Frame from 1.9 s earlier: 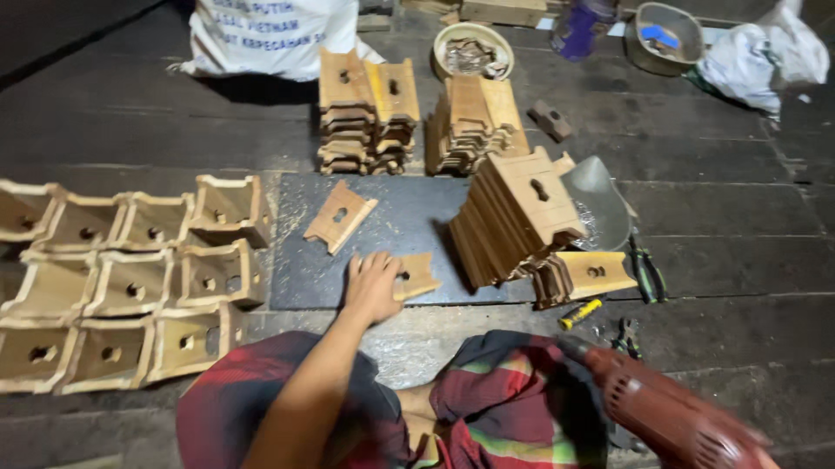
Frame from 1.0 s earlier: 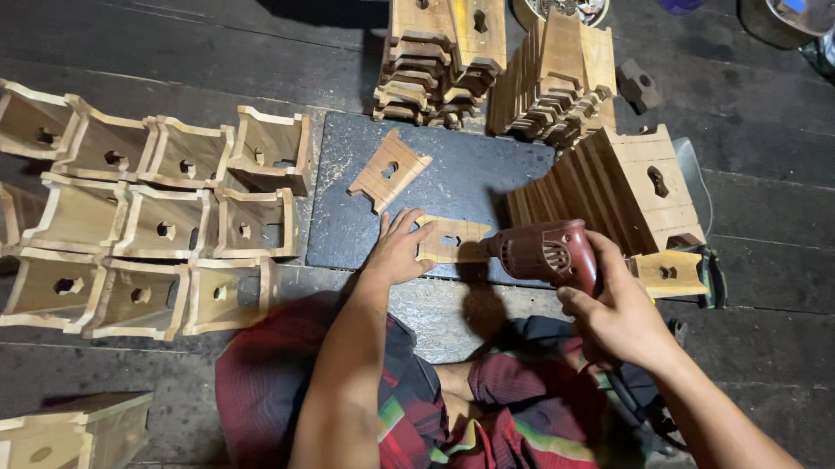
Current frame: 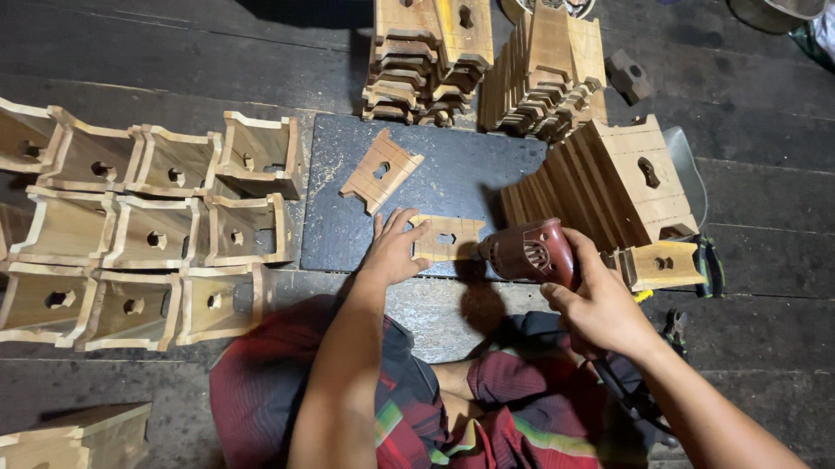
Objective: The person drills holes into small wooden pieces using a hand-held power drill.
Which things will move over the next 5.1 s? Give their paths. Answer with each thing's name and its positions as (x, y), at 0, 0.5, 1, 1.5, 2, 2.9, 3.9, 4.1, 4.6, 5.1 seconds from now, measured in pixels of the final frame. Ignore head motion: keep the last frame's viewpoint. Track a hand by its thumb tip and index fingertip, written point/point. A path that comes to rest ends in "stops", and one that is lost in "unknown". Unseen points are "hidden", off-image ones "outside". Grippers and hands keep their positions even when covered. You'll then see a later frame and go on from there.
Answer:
red power drill: (528, 251) (526, 252) (522, 252) (516, 249) (505, 250) (505, 252) (498, 254) (519, 248) (505, 248) (494, 246)
right hand: (545, 290)/(557, 233) (544, 289)/(556, 233) (537, 286)/(549, 233) (534, 287)/(543, 230) (523, 288)/(529, 231) (524, 289)/(530, 233) (515, 290)/(522, 231) (535, 299)/(549, 229) (524, 289)/(531, 228) (516, 282)/(518, 226)

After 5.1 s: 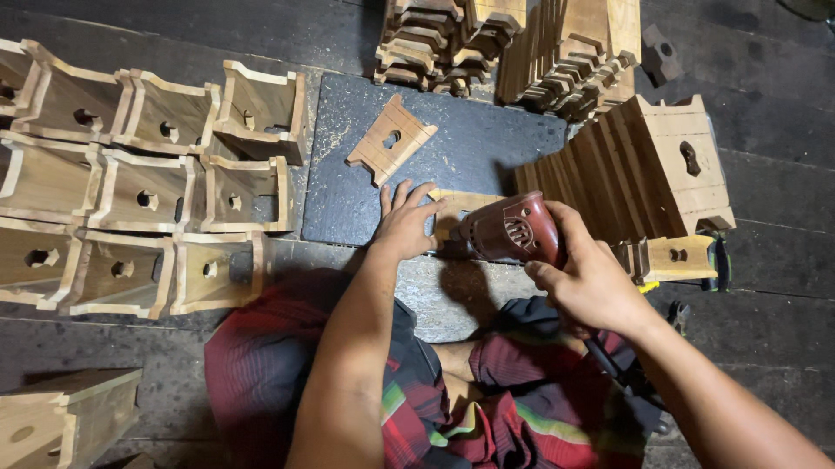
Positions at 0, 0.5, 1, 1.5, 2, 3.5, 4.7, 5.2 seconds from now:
red power drill: (513, 228) (508, 228) (497, 234) (549, 223) (571, 236) (543, 237) (546, 232) (529, 234)
left hand: (433, 243)/(445, 205) (435, 243)/(447, 203) (429, 241)/(445, 207) (441, 247)/(432, 198) (453, 242)/(456, 203) (448, 246)/(443, 200) (438, 247)/(438, 195) (438, 246)/(438, 202)
right hand: (535, 268)/(540, 208) (528, 266)/(533, 209) (513, 274)/(521, 214) (568, 277)/(581, 198) (595, 287)/(614, 219) (559, 276)/(573, 216) (565, 280)/(579, 211) (549, 273)/(559, 212)

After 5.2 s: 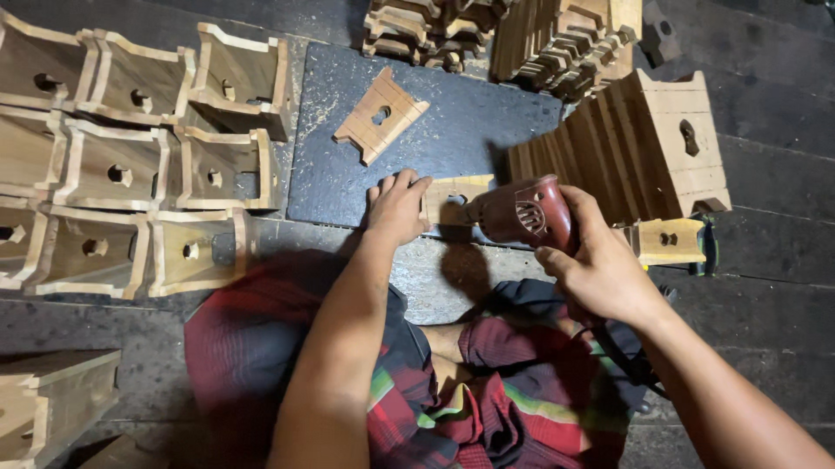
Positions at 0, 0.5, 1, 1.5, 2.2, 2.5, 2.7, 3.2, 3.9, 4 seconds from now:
red power drill: (522, 214) (522, 216) (522, 215) (516, 212) (543, 199) (521, 198) (512, 199) (504, 205) stops
right hand: (541, 254)/(554, 191) (544, 256)/(557, 194) (544, 257)/(557, 197) (528, 252)/(541, 191) (567, 247)/(578, 177) (548, 240)/(558, 177) (538, 237)/(548, 177) (528, 243)/(536, 182) stops

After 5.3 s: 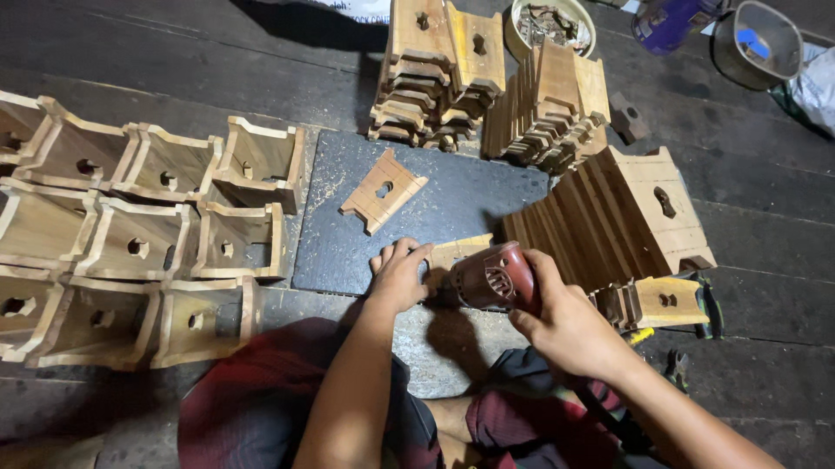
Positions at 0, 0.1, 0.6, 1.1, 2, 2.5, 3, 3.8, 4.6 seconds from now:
red power drill: (493, 278) (496, 274) (534, 268) (556, 281) (578, 307) (596, 332) (618, 355) (616, 417) (604, 410)
yellow-edged wooden piece: (454, 259) (455, 257) (456, 259) (459, 264) (461, 258) (463, 260) (462, 265) (464, 256) (388, 182)
left hand: (428, 287)/(430, 248) (431, 287)/(432, 247) (435, 290)/(432, 244) (436, 291)/(433, 244) (434, 291)/(432, 245) (435, 291)/(434, 244) (434, 291)/(433, 246) (442, 287)/(431, 241) (398, 217)/(362, 169)
right hand: (512, 315)/(516, 256) (514, 315)/(519, 254) (558, 315)/(568, 250) (582, 323)/(597, 257) (607, 361)/(631, 293) (622, 394)/(655, 319) (640, 413)/(683, 348) outside/(650, 438) (630, 463)/(645, 422)

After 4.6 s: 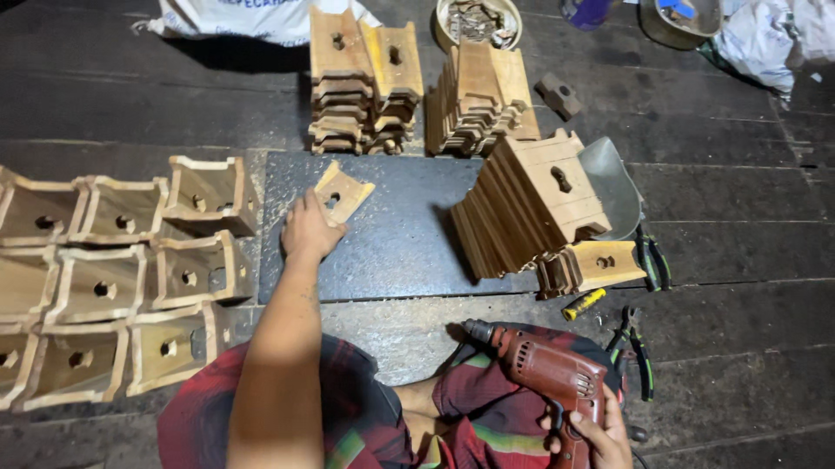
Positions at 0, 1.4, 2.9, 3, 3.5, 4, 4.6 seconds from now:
red power drill: (551, 374) (551, 371) (548, 367) (538, 354) (488, 271) (466, 264) (465, 267)
light brown wooden piece: (560, 181) (556, 180) (402, 271) (398, 269) (399, 266) stops
left hand: (348, 228)/(308, 189) (623, 203)/(591, 166) (396, 298)/(422, 249) (390, 300)/(412, 250) (397, 291)/(399, 262) stops
right hand: (574, 417)/(587, 378) (566, 413)/(583, 374) (565, 411)/(589, 365) (554, 403)/(579, 352) (507, 312)/(518, 254) (486, 301)/(489, 245) (486, 298)/(487, 244)

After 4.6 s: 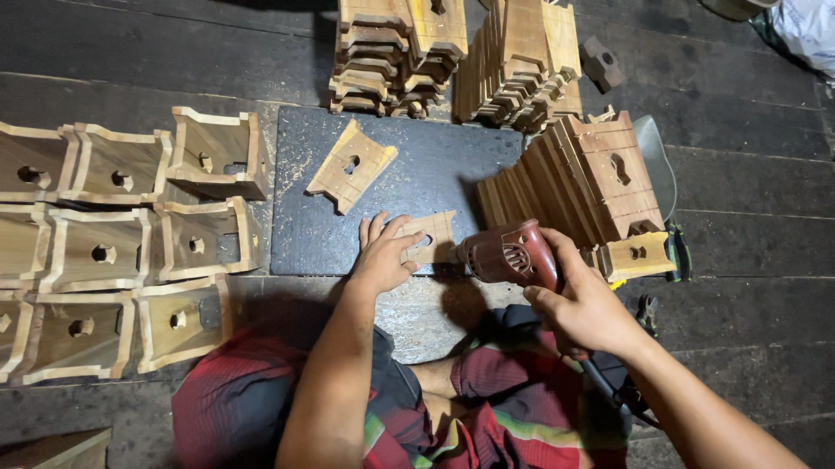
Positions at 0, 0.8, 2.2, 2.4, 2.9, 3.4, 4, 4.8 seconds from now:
red power drill: (509, 255) (495, 256) (490, 252) (488, 251) (482, 251) (467, 250) (463, 251) (458, 254)
left hand: (418, 267)/(424, 237) (419, 267)/(424, 236) (411, 267)/(408, 228) stops
right hand: (531, 292)/(535, 232) (514, 294)/(519, 235) (512, 288)/(518, 231) (511, 287)/(516, 230) (502, 288)/(507, 227) (490, 288)/(495, 228) (487, 286)/(491, 229) (478, 289)/(484, 230)

